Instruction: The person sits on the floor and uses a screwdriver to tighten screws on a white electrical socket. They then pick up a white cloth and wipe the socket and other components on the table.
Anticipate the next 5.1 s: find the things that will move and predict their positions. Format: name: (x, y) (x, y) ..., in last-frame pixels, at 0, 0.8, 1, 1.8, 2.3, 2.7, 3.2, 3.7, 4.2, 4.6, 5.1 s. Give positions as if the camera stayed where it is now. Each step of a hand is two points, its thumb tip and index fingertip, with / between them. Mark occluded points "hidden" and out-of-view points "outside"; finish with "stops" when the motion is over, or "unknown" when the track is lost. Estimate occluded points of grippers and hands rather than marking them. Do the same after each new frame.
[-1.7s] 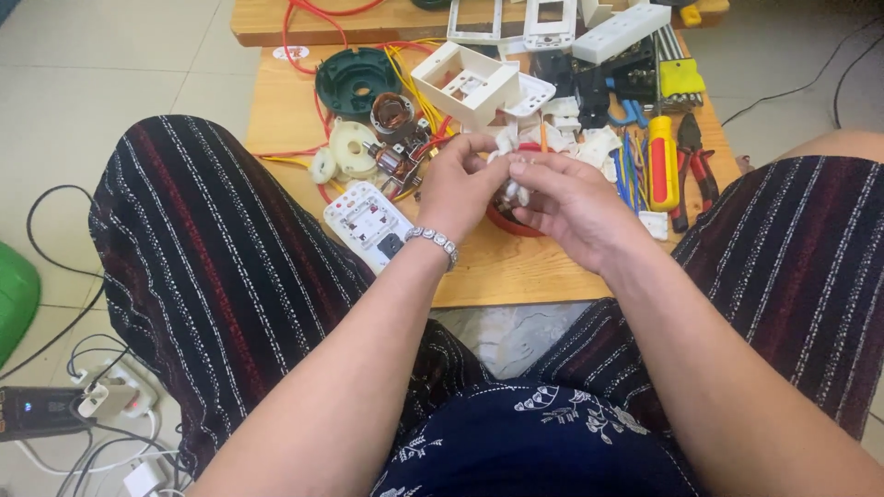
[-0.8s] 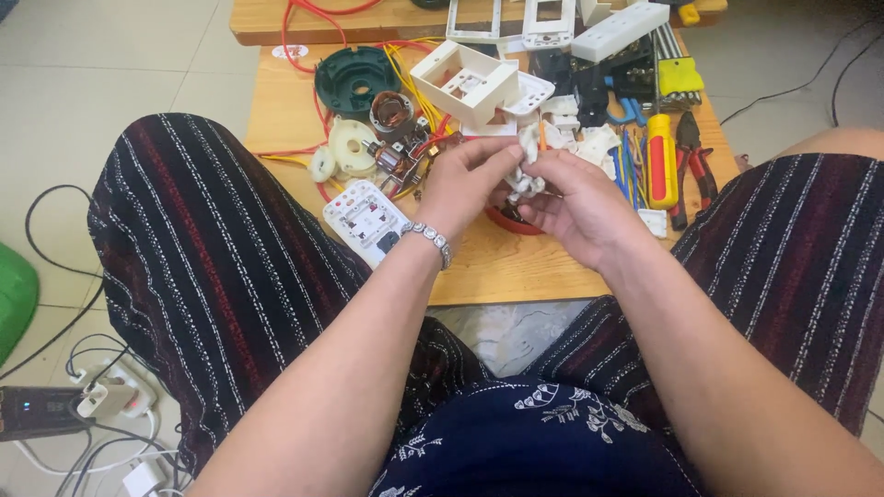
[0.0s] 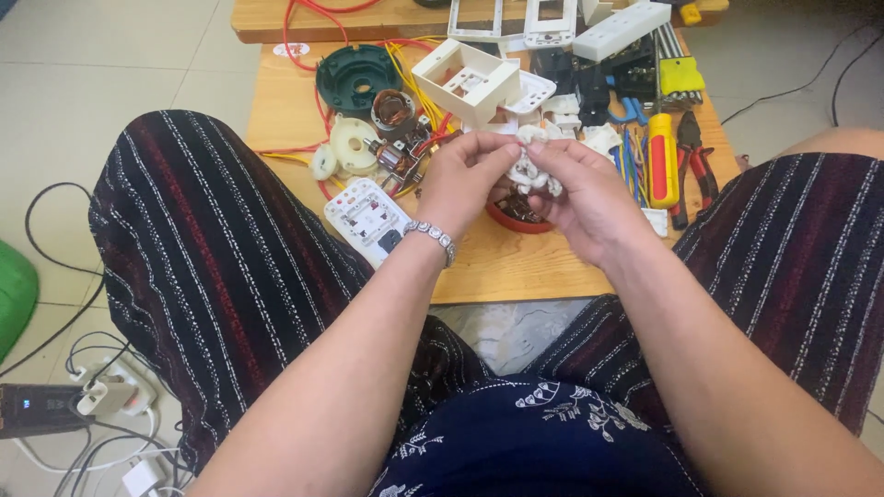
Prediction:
white cloth: (530, 166) (527, 165) (515, 162) (533, 161) (528, 147) (519, 150) (525, 152) (525, 152) (531, 154) stops
left hand: (513, 153)/(512, 148) (503, 137)/(498, 137) (493, 133)/(491, 134) (530, 147)/(518, 142) (498, 135)/(496, 127) (537, 142)/(517, 138) (520, 157)/(512, 123) (510, 159)/(510, 123) (511, 164)/(513, 129) (536, 142)/(519, 128) (519, 153)/(515, 129)
right hand: (527, 147)/(530, 151) (524, 149)/(525, 154) (513, 157)/(515, 154) (525, 152)/(537, 153) (546, 137)/(543, 131) (541, 144)/(537, 135) (532, 145)/(535, 146) (529, 148)/(538, 148) (545, 140)/(554, 140) (534, 146)/(545, 140) (552, 139)/(559, 128)

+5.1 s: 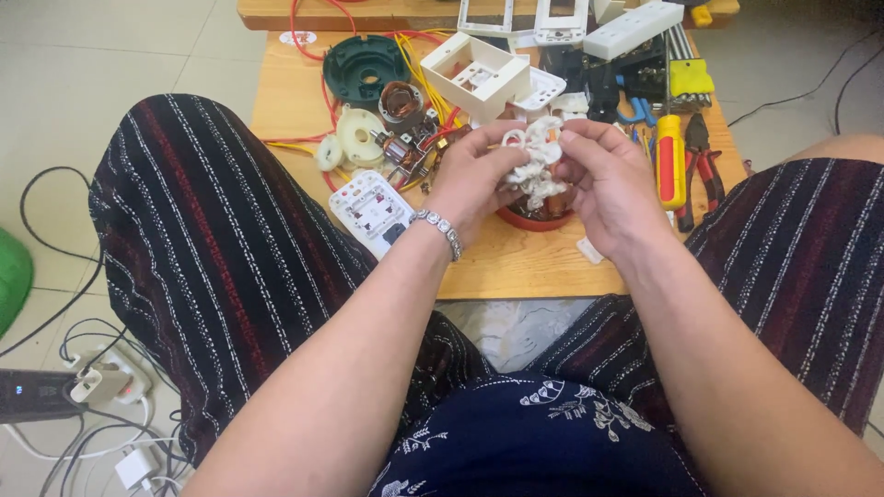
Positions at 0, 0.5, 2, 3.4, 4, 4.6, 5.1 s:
white cloth: (536, 157) (531, 152) (507, 132) (548, 146) (547, 143) (544, 147) (554, 151)
left hand: (528, 150)/(523, 126) (525, 139)/(511, 123) (492, 114)/(490, 117) (537, 137)/(530, 141) (510, 114)/(516, 118) (513, 115)/(516, 130) (521, 129)/(523, 133)
right hand: (561, 137)/(568, 126) (552, 136)/(555, 143) (533, 161)/(537, 140) (555, 138)/(555, 124) (564, 127)/(558, 128) (553, 132)/(551, 128) (564, 134)/(568, 132)

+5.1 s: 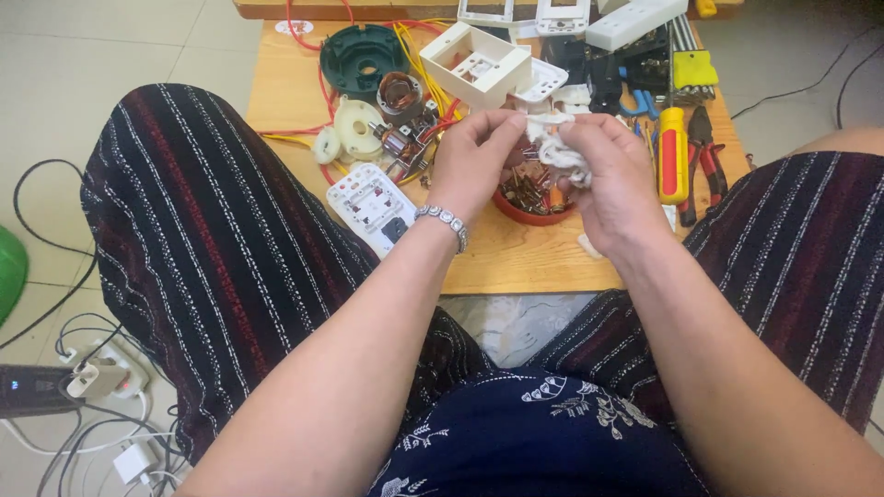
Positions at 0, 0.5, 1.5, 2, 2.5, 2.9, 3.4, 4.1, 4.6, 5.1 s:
white cloth: (555, 144) (553, 144) (553, 147) (542, 152) (549, 144) (538, 134) (549, 131) (548, 148) (553, 153) (550, 157)
left hand: (522, 121)/(523, 125) (532, 124)/(531, 127) (515, 102)/(519, 105) (509, 101)/(515, 119) (510, 104)/(516, 98) (517, 102)/(503, 87) (530, 101)/(526, 83) (523, 123)/(533, 122) (533, 125)/(539, 128) (545, 118)/(544, 131)
right hand: (566, 126)/(569, 124) (552, 130)/(557, 125) (561, 138)/(560, 139) (549, 146)/(541, 144) (562, 135)/(560, 128) (557, 110)/(542, 108) (561, 126)/(570, 121) (566, 127)/(571, 106) (577, 119)/(571, 127) (582, 106)/(560, 131)

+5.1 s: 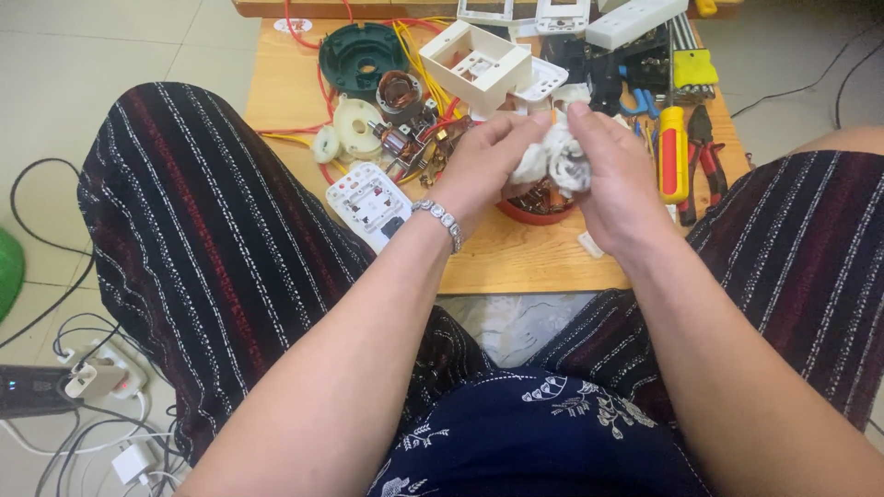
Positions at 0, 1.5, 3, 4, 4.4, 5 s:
white cloth: (551, 156) (537, 169) (558, 132) (537, 133) (552, 144) (563, 151)
left hand: (546, 117)/(544, 130) (544, 129)/(539, 138) (537, 133)/(525, 138) (509, 116)/(520, 112) (527, 118)/(533, 124) (548, 149)/(552, 146)
right hand: (583, 104)/(561, 129) (544, 127)/(543, 134) (572, 122)/(583, 119) (567, 113)/(539, 106) (560, 125)/(558, 125) (578, 115)/(573, 129)

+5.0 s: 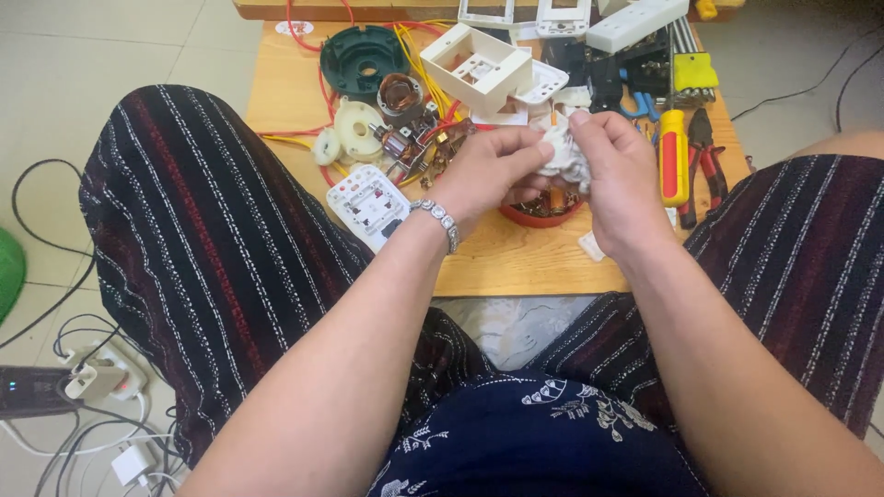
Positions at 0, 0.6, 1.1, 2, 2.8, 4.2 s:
white cloth: (564, 153) (538, 127) (528, 121) (535, 125) (562, 145) (529, 125)
left hand: (548, 151)/(552, 149) (505, 107)/(514, 112) (492, 96)/(500, 103) (497, 102)/(512, 97) (546, 121)/(551, 118) (516, 112)/(517, 98)
right hand: (578, 117)/(573, 132) (574, 104)/(560, 115) (551, 151)/(556, 116) (573, 124)/(564, 123) (577, 118)/(579, 113) (544, 126)/(550, 108)

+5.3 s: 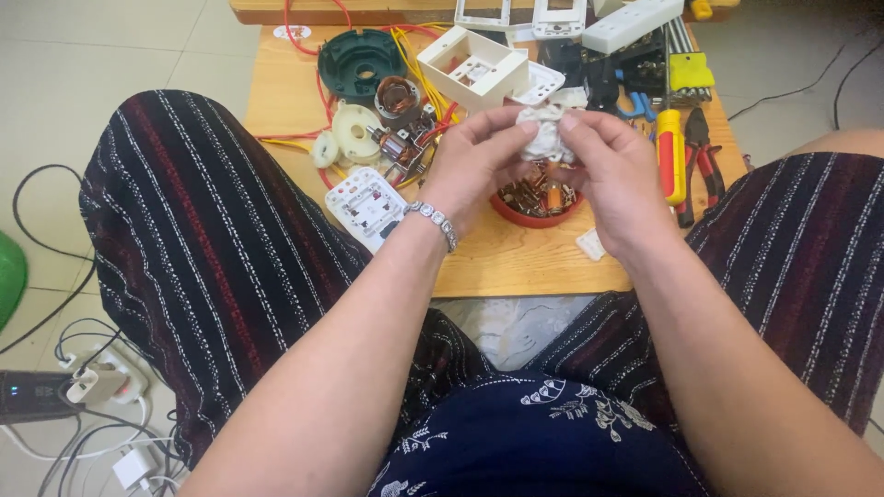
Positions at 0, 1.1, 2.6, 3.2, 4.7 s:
left hand: (539, 122)/(527, 114) (546, 125)/(543, 130) (527, 115)/(523, 116) (522, 127)/(521, 103) (543, 124)/(537, 124)
right hand: (563, 120)/(558, 114) (563, 121)/(560, 117) (573, 111)/(561, 131) (585, 111)/(558, 118) (578, 115)/(551, 128)

